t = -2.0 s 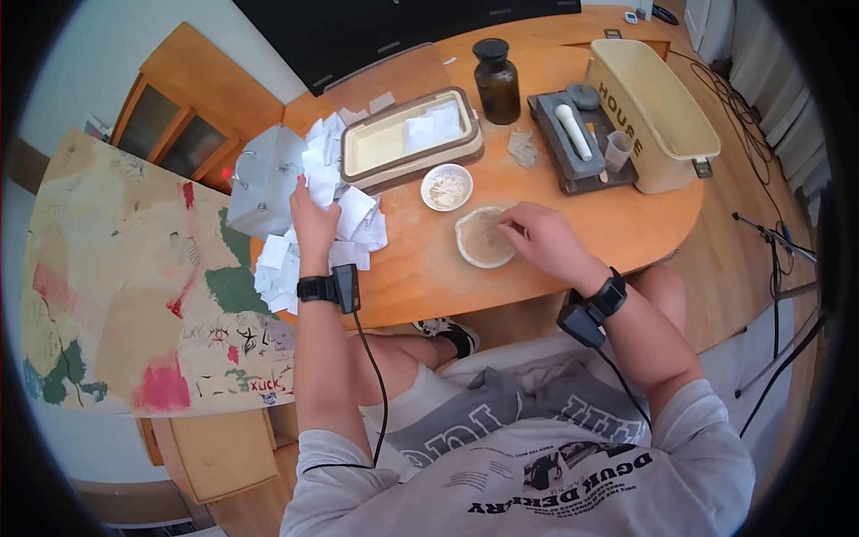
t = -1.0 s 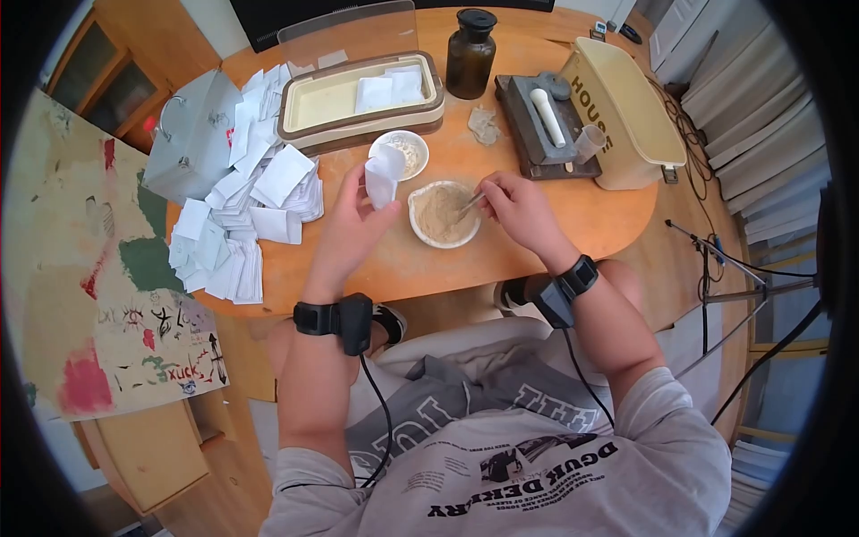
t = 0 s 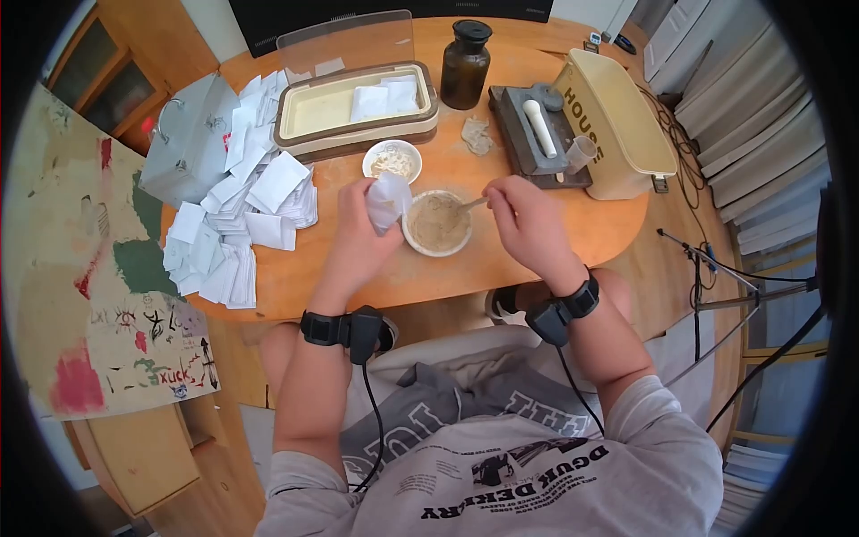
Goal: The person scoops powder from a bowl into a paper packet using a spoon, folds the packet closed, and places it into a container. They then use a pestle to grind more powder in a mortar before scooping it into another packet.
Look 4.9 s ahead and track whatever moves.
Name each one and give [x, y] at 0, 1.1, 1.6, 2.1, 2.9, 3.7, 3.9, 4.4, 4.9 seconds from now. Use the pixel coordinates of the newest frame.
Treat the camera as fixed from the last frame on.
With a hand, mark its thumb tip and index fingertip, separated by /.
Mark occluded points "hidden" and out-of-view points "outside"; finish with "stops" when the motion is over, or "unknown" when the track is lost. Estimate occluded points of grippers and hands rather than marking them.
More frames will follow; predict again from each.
small metal spoon: [470, 204] [436, 197] [457, 213] [479, 190] [457, 211] [458, 194] [468, 206] [469, 205] [466, 192]
white paper packet: [388, 200] [414, 214] [377, 193] [406, 214] [389, 199] [409, 210] [378, 197] [401, 211] [406, 211]
left hand: [396, 226]/[376, 181] [404, 237]/[397, 190] [392, 222]/[371, 177] [398, 236]/[392, 191] [398, 224]/[376, 180] [404, 231]/[393, 189] [394, 219]/[370, 180] [400, 232]/[388, 189] [406, 231]/[392, 187]
right hand: [494, 193]/[492, 193] [481, 185]/[471, 188] [473, 198]/[468, 207] [501, 172]/[489, 181] [468, 198]/[461, 208] [486, 194]/[480, 192] [488, 195]/[483, 196] [490, 187]/[478, 195] [493, 191]/[487, 189]

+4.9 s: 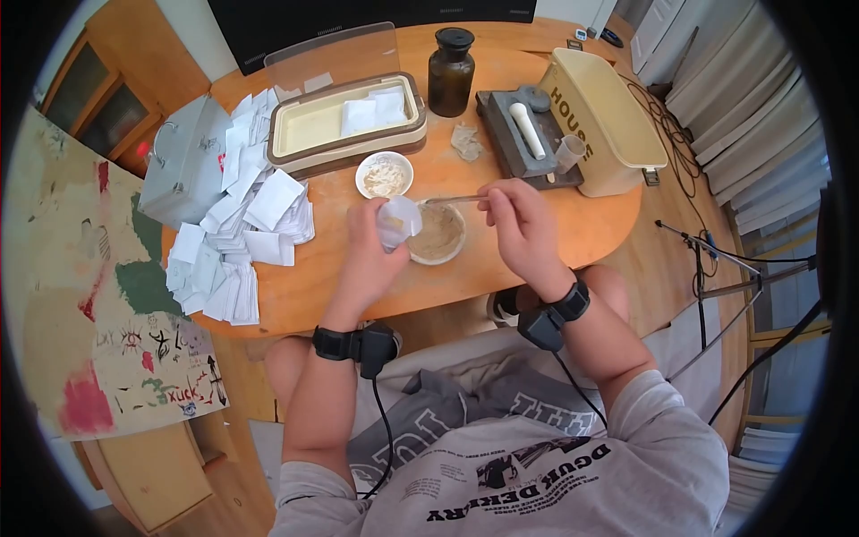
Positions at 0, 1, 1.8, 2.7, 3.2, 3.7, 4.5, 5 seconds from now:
small metal spoon: [455, 200] [462, 191] [450, 220] [453, 225] [470, 194] [460, 215] hidden hidden
white paper packet: [399, 222] [404, 225] [377, 213] [369, 210] [395, 221] [362, 213] [424, 224] [428, 241]
left hand: [400, 242]/[383, 199] [400, 246]/[390, 204] [395, 236]/[369, 194] [392, 234]/[370, 192] [398, 239]/[380, 200] [389, 229]/[360, 190] [444, 239]/[414, 210] [419, 228]/[423, 223]
right hand: [482, 197]/[476, 196] [487, 180]/[476, 187] [469, 203]/[461, 211] [467, 209]/[463, 219] [495, 177]/[484, 185] [480, 205]/[476, 204] [441, 240]/[434, 213] [452, 235]/[436, 224]

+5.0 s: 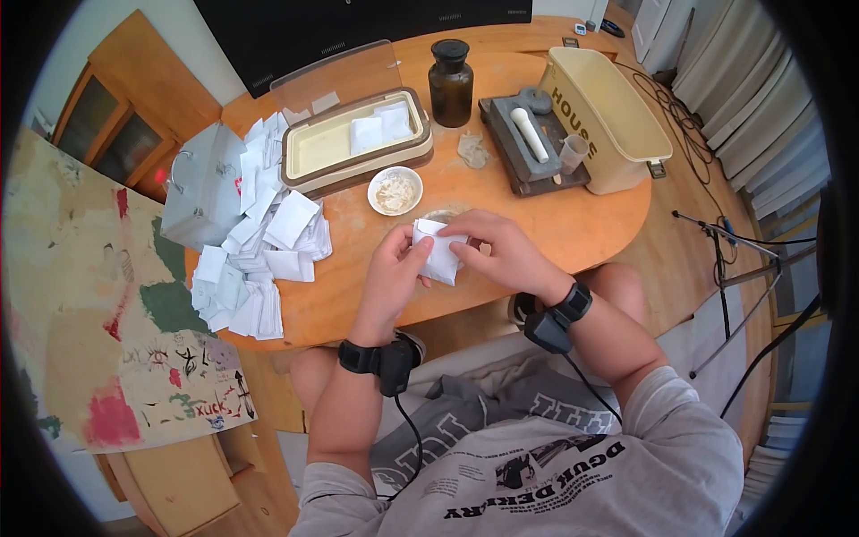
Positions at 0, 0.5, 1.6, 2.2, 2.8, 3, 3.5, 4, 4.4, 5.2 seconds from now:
small metal spoon: hidden hidden [463, 235] [455, 233] [449, 238] [441, 246] [459, 233] [463, 249] [469, 221] [473, 209]
white paper packet: [438, 251] [423, 232] [348, 136] stops
white paper packet: [291, 219] [291, 219] [291, 219] [302, 196] [371, 214] [372, 214] [371, 219] [378, 219] [385, 221] [408, 236]
left hand: [428, 239]/[433, 234] [408, 239]/[409, 207] [270, 194]/[261, 182] [308, 219]/[283, 182] [379, 235]/[355, 196] [380, 236]/[354, 197] [381, 240]/[354, 201] [385, 242]/[361, 202] [391, 245]/[367, 204] [404, 258]/[392, 210]
right hand: [459, 245]/[443, 234] [475, 230]/[461, 214] [490, 215]/[494, 204] [462, 230]/[460, 227] [457, 239]/[451, 234] [453, 249]/[447, 244] [476, 234]/[472, 233] [481, 238]/[478, 237] [483, 210]/[482, 208] [492, 189]/[483, 199]

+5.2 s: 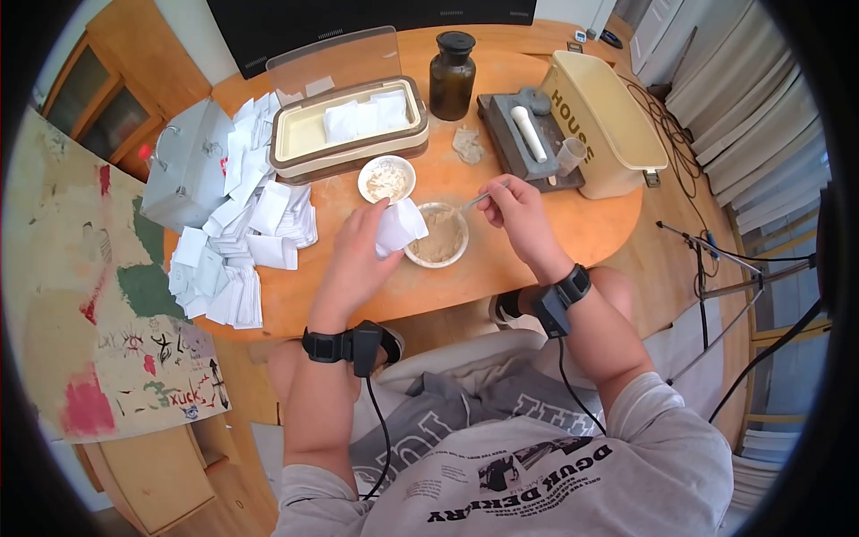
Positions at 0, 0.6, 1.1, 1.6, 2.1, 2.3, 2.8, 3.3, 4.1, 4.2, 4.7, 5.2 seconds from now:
small metal spoon: [468, 204] [459, 217] [466, 208] [453, 207] [456, 227] [465, 212] [450, 206] [450, 229] [464, 214] [462, 221] [462, 220] [456, 205]
white paper packet: [400, 227] [395, 220] [401, 227] [402, 224] [399, 223] [399, 226] [395, 217] [396, 222] [389, 215] [380, 209] [397, 221] [411, 227]
left hand: [395, 250]/[385, 199] [398, 247]/[380, 193] [395, 251]/[385, 200] [403, 252]/[390, 197] [400, 249]/[383, 194] [399, 250]/[384, 197] [398, 245]/[382, 194] [397, 247]/[382, 197] [397, 243]/[377, 195] [394, 238]/[367, 191] [397, 245]/[379, 194] [406, 251]/[394, 199]
right hand: [490, 185]/[480, 194] [473, 206]/[470, 210] [489, 189]/[477, 198] [481, 204]/[476, 202] [473, 210]/[464, 220] [488, 194]/[477, 201] [481, 203]/[475, 200] [465, 213]/[456, 222] [484, 207]/[479, 207] [479, 212]/[475, 214] [480, 204]/[471, 211] [485, 209]/[478, 205]

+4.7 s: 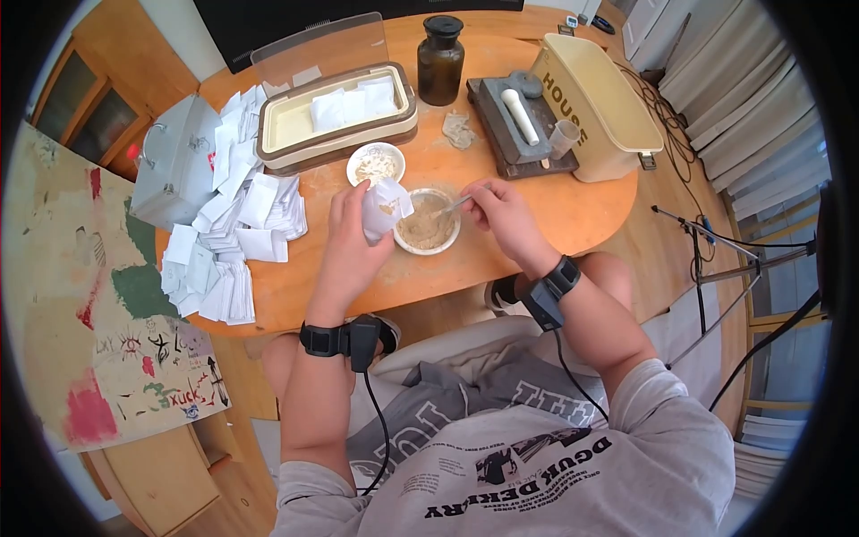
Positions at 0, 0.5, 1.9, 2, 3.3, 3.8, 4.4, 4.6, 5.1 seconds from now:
small metal spoon: [454, 205] [446, 190] [445, 215] [448, 211] [458, 199] [435, 194] [451, 223] [441, 221] [444, 216]
left hand: [387, 233]/[367, 182] [397, 239]/[383, 186] [389, 233]/[367, 182] [389, 234]/[367, 183] [385, 231]/[365, 184] [402, 237]/[388, 188] [382, 220]/[355, 180] [387, 224]/[362, 182] [385, 228]/[366, 185]
right hand: [472, 188]/[462, 196] [476, 193]/[469, 189] [462, 198]/[456, 208] [466, 194]/[458, 204] [479, 182]/[469, 189] [470, 200]/[464, 193] [463, 218]/[459, 215] [458, 217]/[454, 216] [460, 200]/[451, 207]

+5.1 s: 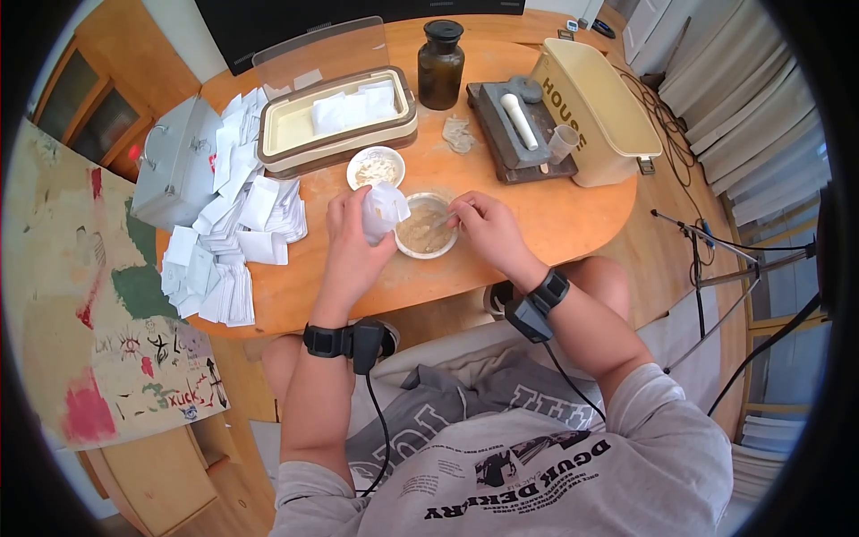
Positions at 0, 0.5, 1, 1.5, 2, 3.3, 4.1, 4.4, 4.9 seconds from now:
small metal spoon: [443, 220] [427, 198] [439, 219] [442, 221] [456, 183] [443, 217] [443, 217] [463, 213] [458, 217]
white paper packet: [385, 211] [401, 217] [362, 197] [384, 210] [397, 213] [386, 210] [377, 219] [277, 136] [322, 117]
left hand: [384, 232]/[366, 189] [396, 239]/[383, 193] [383, 220]/[356, 184] [392, 232]/[367, 188] [397, 237]/[379, 192] [395, 221]/[386, 200] [365, 209]/[369, 206] [258, 125]/[260, 118] [308, 105]/[310, 89]
right hand: [459, 204]/[450, 212] [471, 187]/[461, 188] [455, 214]/[449, 213] [457, 206]/[450, 213] [481, 177]/[470, 180] [467, 201]/[464, 186] [458, 220]/[447, 210] [486, 199]/[482, 193] [478, 210]/[479, 200]

